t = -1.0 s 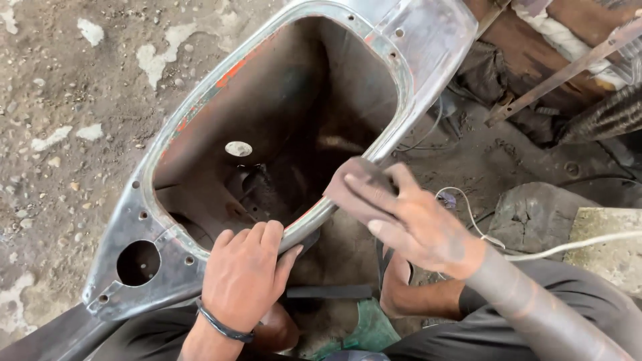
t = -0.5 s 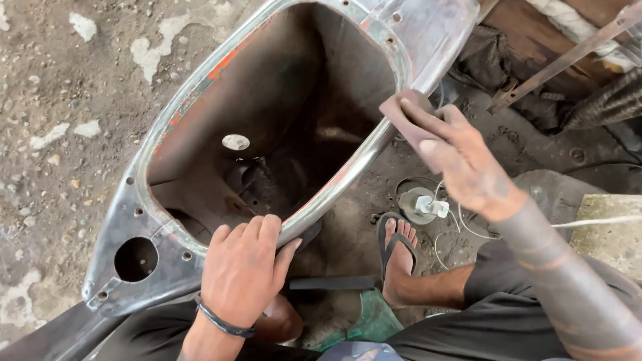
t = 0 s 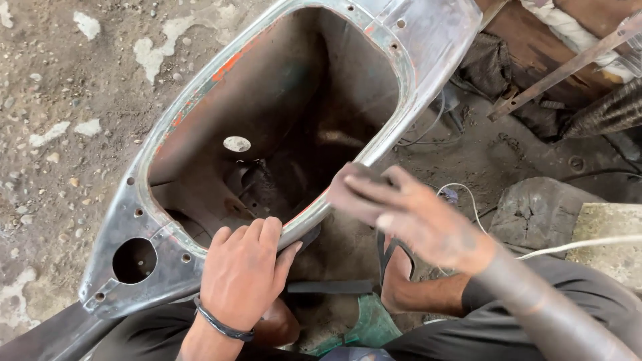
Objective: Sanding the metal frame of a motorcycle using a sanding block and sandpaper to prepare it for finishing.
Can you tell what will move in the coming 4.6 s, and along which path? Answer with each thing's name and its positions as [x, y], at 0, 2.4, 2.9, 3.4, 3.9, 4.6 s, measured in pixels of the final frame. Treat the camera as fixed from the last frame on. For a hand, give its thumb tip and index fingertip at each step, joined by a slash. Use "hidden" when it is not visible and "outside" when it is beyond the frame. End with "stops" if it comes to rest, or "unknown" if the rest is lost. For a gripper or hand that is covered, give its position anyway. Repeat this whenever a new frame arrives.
sanding block wrapped in reddish sandpaper: [359, 193] [612, 71] [567, 50] [445, 68] [412, 90] [399, 103]
right hand: [392, 221]/[354, 176] [623, 82]/[566, 75] [559, 69]/[609, 6] [437, 67]/[452, 46] [390, 70]/[403, 84] [379, 83]/[408, 94]

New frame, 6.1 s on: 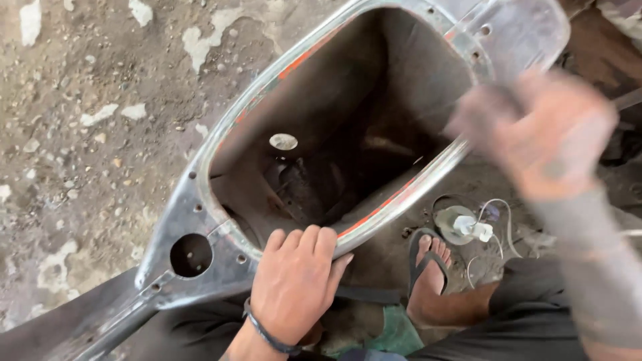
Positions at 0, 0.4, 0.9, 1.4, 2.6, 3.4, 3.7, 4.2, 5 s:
sanding block wrapped in reddish sandpaper: [485, 116] [489, 118] [353, 226] [483, 122] [442, 141] [501, 114] [500, 116] [386, 206] [468, 126]
left hand: [349, 254]/[326, 255] [333, 266]/[300, 263] [332, 265]/[299, 267] [334, 266]/[301, 268] [331, 266]/[297, 269] stops
right hand: [462, 94]/[498, 115] [472, 86]/[522, 107] [332, 219]/[378, 212] [490, 95]/[516, 121] [431, 119]/[464, 119] [510, 71]/[524, 80] [512, 69]/[527, 77] [372, 182]/[391, 181] [460, 104]/[480, 110]

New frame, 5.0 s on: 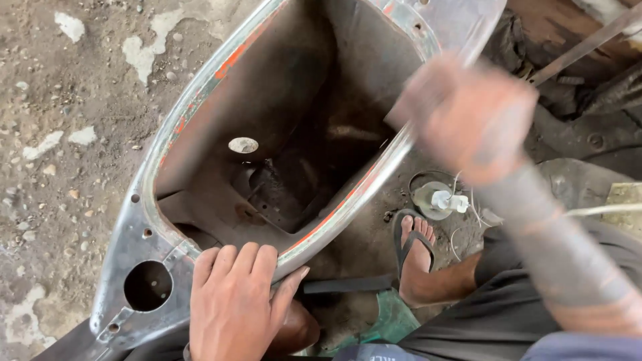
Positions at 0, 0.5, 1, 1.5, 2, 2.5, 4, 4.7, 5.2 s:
sanding block wrapped in reddish sandpaper: [421, 100] [393, 125] [354, 163] [433, 80] [360, 173] [366, 157] [402, 137] [387, 183] [398, 126]
left hand: [304, 265]/[265, 279] [303, 265]/[266, 276] [303, 266]/[266, 271] [303, 264]/[269, 272] [306, 266]/[267, 276] [303, 265]/[265, 277] [310, 251]/[276, 244] [315, 266]/[273, 260] [314, 259]/[271, 269]
right hand: [409, 79]/[431, 82] [393, 110]/[411, 123] [328, 158]/[360, 162] [435, 59]/[458, 69] [336, 176]/[363, 179] [347, 137]/[377, 161] [408, 122]/[369, 109] [346, 147]/[365, 159] [359, 58]/[396, 89]

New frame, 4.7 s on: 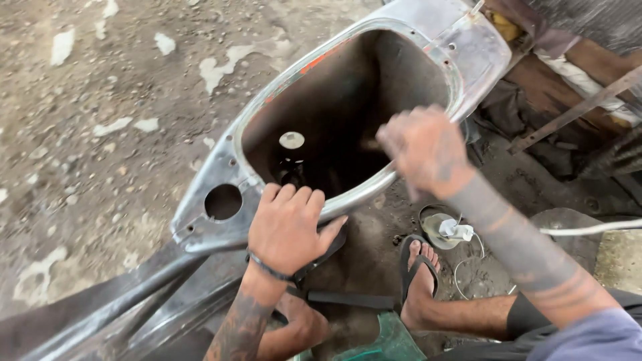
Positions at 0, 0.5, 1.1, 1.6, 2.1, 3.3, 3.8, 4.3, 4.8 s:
sanding block wrapped in reddish sandpaper: [409, 165] [422, 125] [398, 172] [427, 122] [447, 106] [432, 125] [392, 175] [398, 164] [439, 107]
right hand: [382, 133]/[394, 146] [400, 73]/[423, 98] [371, 127]/[392, 150] [427, 100]/[422, 117] [449, 90]/[447, 105] [441, 94]/[418, 115] [360, 128]/[383, 148] [385, 131]/[393, 143] [438, 55]/[446, 81]

